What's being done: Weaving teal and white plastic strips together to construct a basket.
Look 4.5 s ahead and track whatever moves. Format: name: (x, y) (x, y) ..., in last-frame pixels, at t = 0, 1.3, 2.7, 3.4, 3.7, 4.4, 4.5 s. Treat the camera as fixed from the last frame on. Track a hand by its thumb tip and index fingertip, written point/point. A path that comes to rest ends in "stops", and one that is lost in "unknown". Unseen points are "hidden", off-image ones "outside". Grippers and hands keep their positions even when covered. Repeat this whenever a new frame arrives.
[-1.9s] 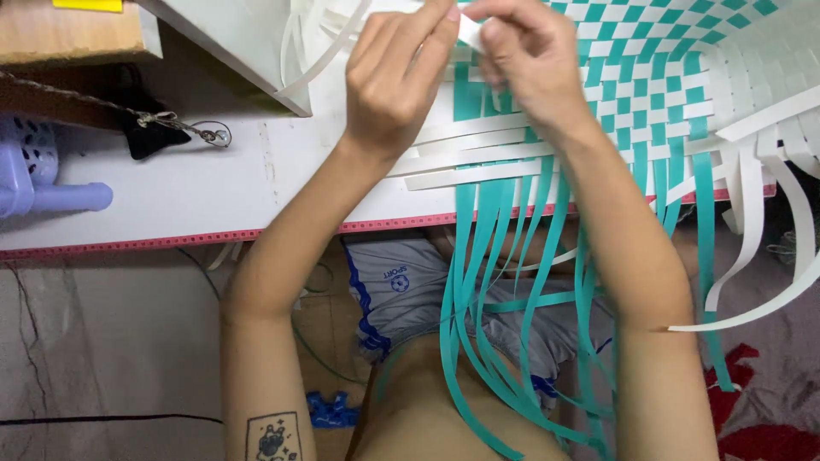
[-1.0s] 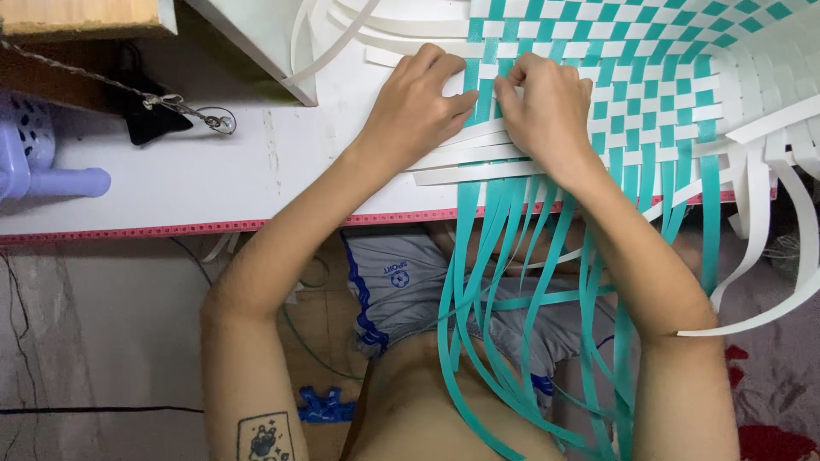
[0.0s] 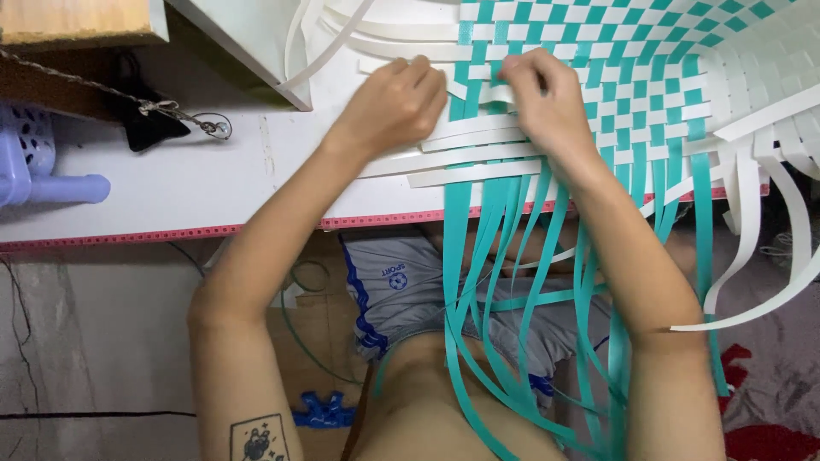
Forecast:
white plastic strip: (457, 90) (457, 84) (382, 107) stops
white plastic strip: (461, 125) (461, 125) (489, 124) (542, 98) (594, 44) (539, 127) (536, 122)
left hand: (431, 79)/(425, 96) (438, 69)/(440, 60) (445, 126)/(456, 117) (519, 80)/(536, 65) (538, 101)/(550, 101) (487, 119)/(498, 121) (485, 119)/(499, 122)
right hand: (514, 61)/(499, 80) (493, 172)/(493, 128) (521, 169)/(510, 146) (508, 116)/(513, 74) (580, 93)/(542, 107) (552, 113)/(568, 127) (538, 110)/(568, 124)

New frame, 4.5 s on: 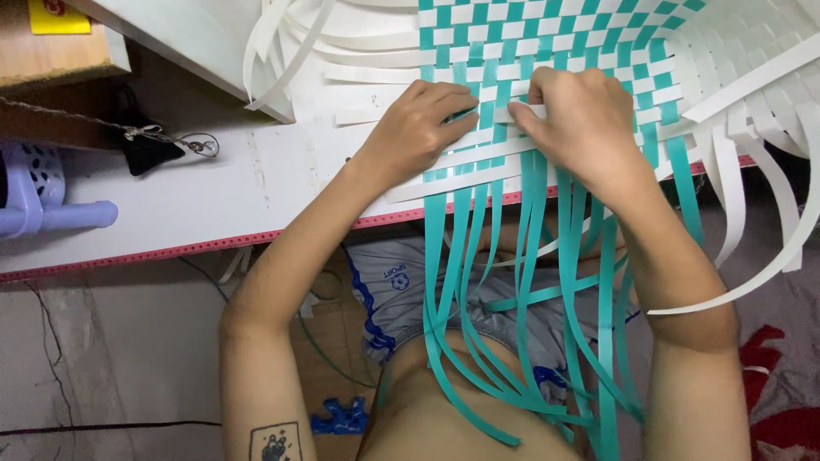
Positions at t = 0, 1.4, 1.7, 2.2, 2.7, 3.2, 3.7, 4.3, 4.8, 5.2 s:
white plastic strip: (510, 115) (498, 119) (513, 134) (518, 132) (477, 88) (489, 91) (481, 94) (485, 100) (482, 95) (475, 105)
left hand: (462, 116)/(474, 118) (458, 119)/(476, 120) (453, 118)/(477, 121) (455, 134)/(474, 124) (455, 124)/(470, 128) (457, 119)/(461, 127) (447, 119)/(464, 125) (449, 121)/(466, 125) (449, 121)/(468, 125) (439, 124)/(471, 121)
right hand: (514, 103)/(544, 114) (487, 92)/(506, 124) (478, 102)/(499, 124) (483, 99)/(493, 124) (511, 93)/(497, 91) (520, 76)/(519, 118) (494, 89)/(514, 111) (506, 119)/(507, 131) (510, 103)/(518, 127) (485, 118)/(474, 111)

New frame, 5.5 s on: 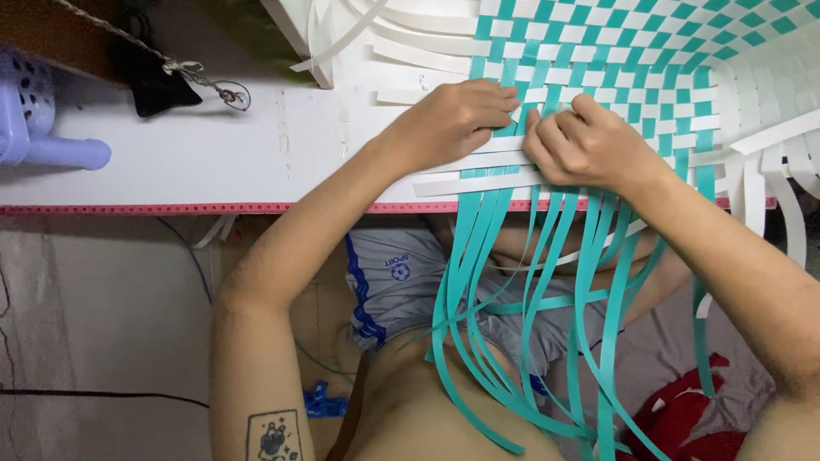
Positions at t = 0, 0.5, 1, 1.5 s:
white plastic strip: (520, 111) (532, 97) (494, 109) (469, 99)
left hand: (486, 120)/(509, 125) (502, 98)/(489, 122) (459, 87)/(451, 97) (370, 61)/(381, 99)
right hand: (525, 114)/(553, 140) (557, 105)/(565, 137) (575, 131)/(578, 103) (561, 134)/(545, 116)

